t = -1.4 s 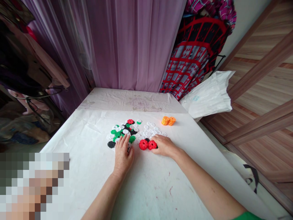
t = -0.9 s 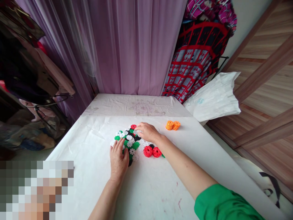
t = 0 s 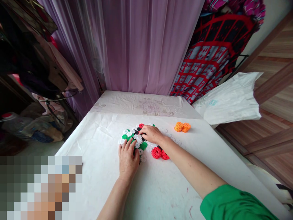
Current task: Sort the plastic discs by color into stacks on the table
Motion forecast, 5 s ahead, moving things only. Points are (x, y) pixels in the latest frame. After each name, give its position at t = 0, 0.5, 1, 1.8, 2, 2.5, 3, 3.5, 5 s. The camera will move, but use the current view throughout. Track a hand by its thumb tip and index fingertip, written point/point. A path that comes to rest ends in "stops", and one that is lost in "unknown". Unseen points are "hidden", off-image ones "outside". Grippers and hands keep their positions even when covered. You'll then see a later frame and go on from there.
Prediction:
stack of red discs: (156, 153) (156, 153) (156, 153) (156, 153) (156, 153) (156, 153) (156, 153) (157, 152) (170, 139)
red plastic disc: hidden (140, 134) (150, 132) hidden hidden hidden hidden hidden hidden
red plastic disc: (141, 126) (141, 126) (141, 126) (141, 126) (141, 126) (142, 126) (158, 147) hidden hidden
left hand: (135, 149)/(137, 141) (135, 149)/(137, 140) (127, 145)/(128, 137) stops
right hand: (143, 135)/(139, 135) (140, 139)/(137, 132) (151, 138)/(148, 129) (169, 153)/(162, 143) (159, 135)/(155, 133) (142, 129)/(140, 121) (160, 151)/(153, 136) (159, 156)/(153, 140) (167, 145)/(166, 130)

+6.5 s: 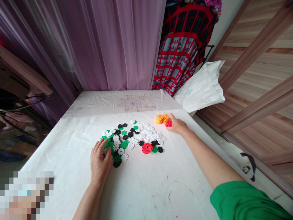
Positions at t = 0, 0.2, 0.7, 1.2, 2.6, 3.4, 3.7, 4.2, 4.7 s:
stack of red discs: (147, 149) (147, 149) (147, 149) (147, 149) (146, 147) (161, 127) stops
right hand: (167, 127)/(171, 114) (167, 128)/(172, 115) (175, 132)/(173, 131) (161, 139)/(158, 136) (147, 152)/(144, 140) (159, 129)/(162, 123) (159, 130)/(163, 124) (160, 137)/(158, 136) (161, 134)/(157, 133)

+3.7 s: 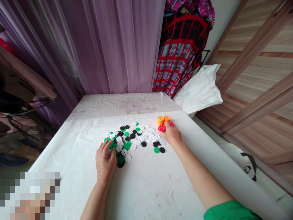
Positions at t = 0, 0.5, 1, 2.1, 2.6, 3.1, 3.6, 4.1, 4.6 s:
left hand: (112, 148)/(113, 141) (112, 148)/(113, 141) (112, 148)/(113, 141) (113, 148)/(113, 141) (113, 148)/(113, 141) (112, 148)/(113, 141) (111, 148)/(112, 141) (128, 152)/(126, 141) (125, 158)/(111, 146)
right hand: (161, 131)/(165, 125) (162, 138)/(160, 137) (162, 135)/(159, 134) (164, 132)/(162, 134) (168, 133)/(166, 134) (173, 131)/(171, 132) (173, 133)/(171, 131) (141, 143)/(138, 136) (148, 139)/(151, 132)

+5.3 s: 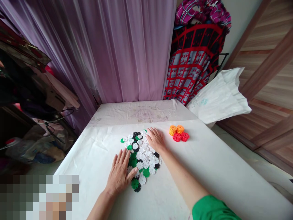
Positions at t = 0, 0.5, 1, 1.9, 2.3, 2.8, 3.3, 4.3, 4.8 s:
pile of white, green and black discs: (141, 156) (140, 154) (140, 151) stops
green plastic disc: hidden hidden hidden hidden hidden hidden (145, 163) (148, 170) (148, 170)
green plastic disc: hidden hidden hidden hidden hidden hidden hidden (155, 165) (149, 168)
left hand: (135, 168)/(131, 150) (148, 190)/(144, 162) (145, 173)/(145, 161) (130, 162)/(133, 155) (116, 153)/(117, 146) (116, 153)/(120, 148) (117, 153)/(121, 149) stops
right hand: (146, 136)/(145, 130) (153, 159)/(148, 152) (162, 162)/(155, 158) (165, 157)/(159, 154) (155, 167)/(150, 165) (144, 159)/(141, 153) (149, 167)/(143, 164) (157, 167)/(154, 162) (153, 170)/(151, 161)

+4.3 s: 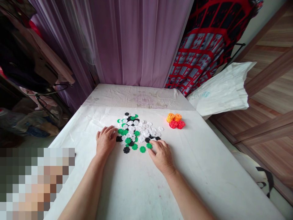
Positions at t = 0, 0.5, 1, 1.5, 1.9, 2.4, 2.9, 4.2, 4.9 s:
green plastic disc: (149, 146) (144, 148) (143, 148) (146, 150) (146, 149) (146, 149) hidden hidden hidden
green plastic disc: (135, 147) (135, 147) (135, 147) (135, 147) (135, 147) (149, 149) (147, 149) (146, 150) hidden
right hand: (151, 147)/(149, 143) (147, 150)/(146, 142) (145, 151)/(143, 143) (147, 151)/(145, 144) (134, 149)/(134, 146) (150, 150)/(151, 144) (149, 151)/(148, 146) (148, 146)/(149, 142) (148, 151)/(147, 147)

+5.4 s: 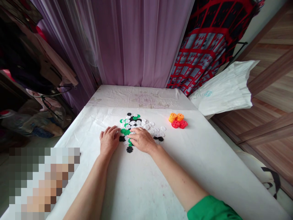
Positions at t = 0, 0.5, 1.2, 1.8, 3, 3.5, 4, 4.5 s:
green plastic disc: hidden (138, 134) (140, 134) (150, 147) (150, 149) stops
right hand: (131, 140)/(127, 138) (147, 134)/(143, 135) (141, 136)/(138, 133) (153, 149)/(150, 140) (155, 154)/(150, 156) (150, 146)/(146, 146) (143, 142)/(141, 141) (141, 141)/(137, 140)

